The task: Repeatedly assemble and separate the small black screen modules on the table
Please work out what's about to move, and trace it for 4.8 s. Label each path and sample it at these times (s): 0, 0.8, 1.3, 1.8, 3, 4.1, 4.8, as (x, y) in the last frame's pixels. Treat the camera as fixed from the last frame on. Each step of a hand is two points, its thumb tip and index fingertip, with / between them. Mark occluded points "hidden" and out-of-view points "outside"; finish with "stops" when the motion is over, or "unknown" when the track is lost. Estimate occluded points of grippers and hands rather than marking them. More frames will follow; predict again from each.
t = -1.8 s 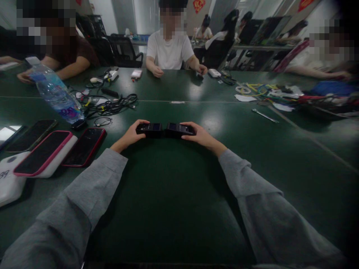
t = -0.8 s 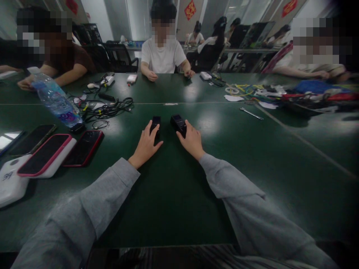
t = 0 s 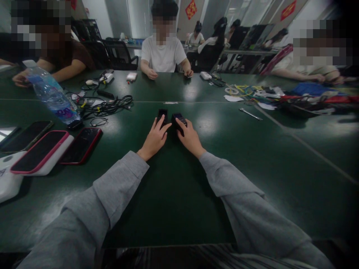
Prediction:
black plastic module casing: (163, 120) (139, 121) (140, 122) (140, 122) (140, 122) hidden (141, 123)
black plastic module casing: (179, 123) (183, 122) (183, 122) (183, 121) (168, 123) stops
left hand: (166, 133)/(172, 123) (147, 133)/(149, 122) (161, 134)/(165, 126) (160, 133)/(162, 126) (157, 132)/(160, 125) (148, 123)/(149, 116) (141, 121)/(140, 115)
right hand: (179, 131)/(177, 118) (182, 129)/(182, 118) (182, 129)/(183, 118) (182, 130)/(183, 118) (168, 130)/(170, 119) (177, 122)/(178, 114) (183, 122)/(182, 115)

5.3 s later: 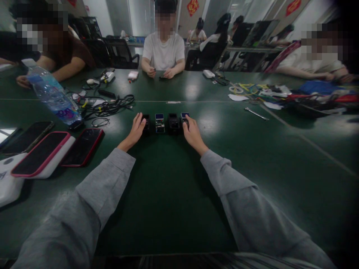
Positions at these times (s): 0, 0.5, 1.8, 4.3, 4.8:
circuit board with small screen: (186, 121) (185, 121) (184, 122) outside hidden

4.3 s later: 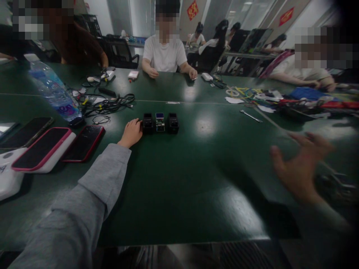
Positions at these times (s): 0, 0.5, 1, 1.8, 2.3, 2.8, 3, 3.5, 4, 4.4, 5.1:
black plastic module casing: (173, 123) (174, 124) (174, 127) hidden hidden hidden (187, 147) (154, 141) stops

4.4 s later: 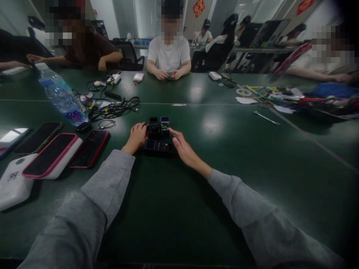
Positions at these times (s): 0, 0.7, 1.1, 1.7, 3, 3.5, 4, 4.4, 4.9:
circuit board with small screen: (165, 126) (165, 125) (166, 124) (166, 124) (186, 142) (243, 160) (358, 196) hidden hidden
right hand: (174, 139)/(170, 129) (174, 135)/(171, 127) (174, 136)/(170, 127) (171, 138)/(169, 128) (186, 148)/(186, 134) unknown

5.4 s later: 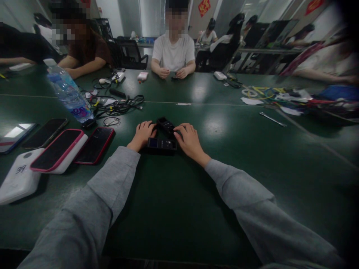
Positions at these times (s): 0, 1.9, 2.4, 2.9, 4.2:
black plastic module casing: (167, 127) hidden hidden (265, 149) (169, 133)

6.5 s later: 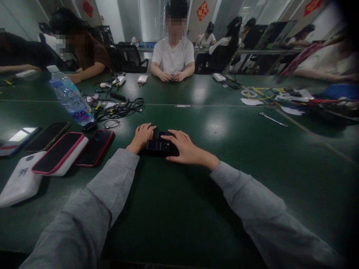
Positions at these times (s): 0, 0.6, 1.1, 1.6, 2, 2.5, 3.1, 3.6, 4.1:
black plastic module casing: (168, 137) (181, 130) (181, 129) (180, 129) (176, 131) (174, 129) (178, 127) stops
black plastic module casing: (162, 148) (163, 130) (157, 128) (157, 129) (162, 129) (161, 128) (168, 127) stops
left hand: (152, 132)/(155, 127) (143, 126)/(147, 122) (157, 129)/(150, 118) (152, 124)/(150, 120) (158, 127)/(160, 123) (165, 137)/(164, 124) (168, 140)/(168, 130) (169, 139)/(171, 136) (169, 138)/(168, 134)
right hand: (167, 160)/(161, 137) (180, 137)/(182, 126) (184, 134)/(183, 124) (181, 135)/(182, 124) (175, 140)/(176, 126) (175, 140)/(175, 126) (179, 138)/(178, 134) (178, 138)/(175, 135) (178, 137)/(178, 135)

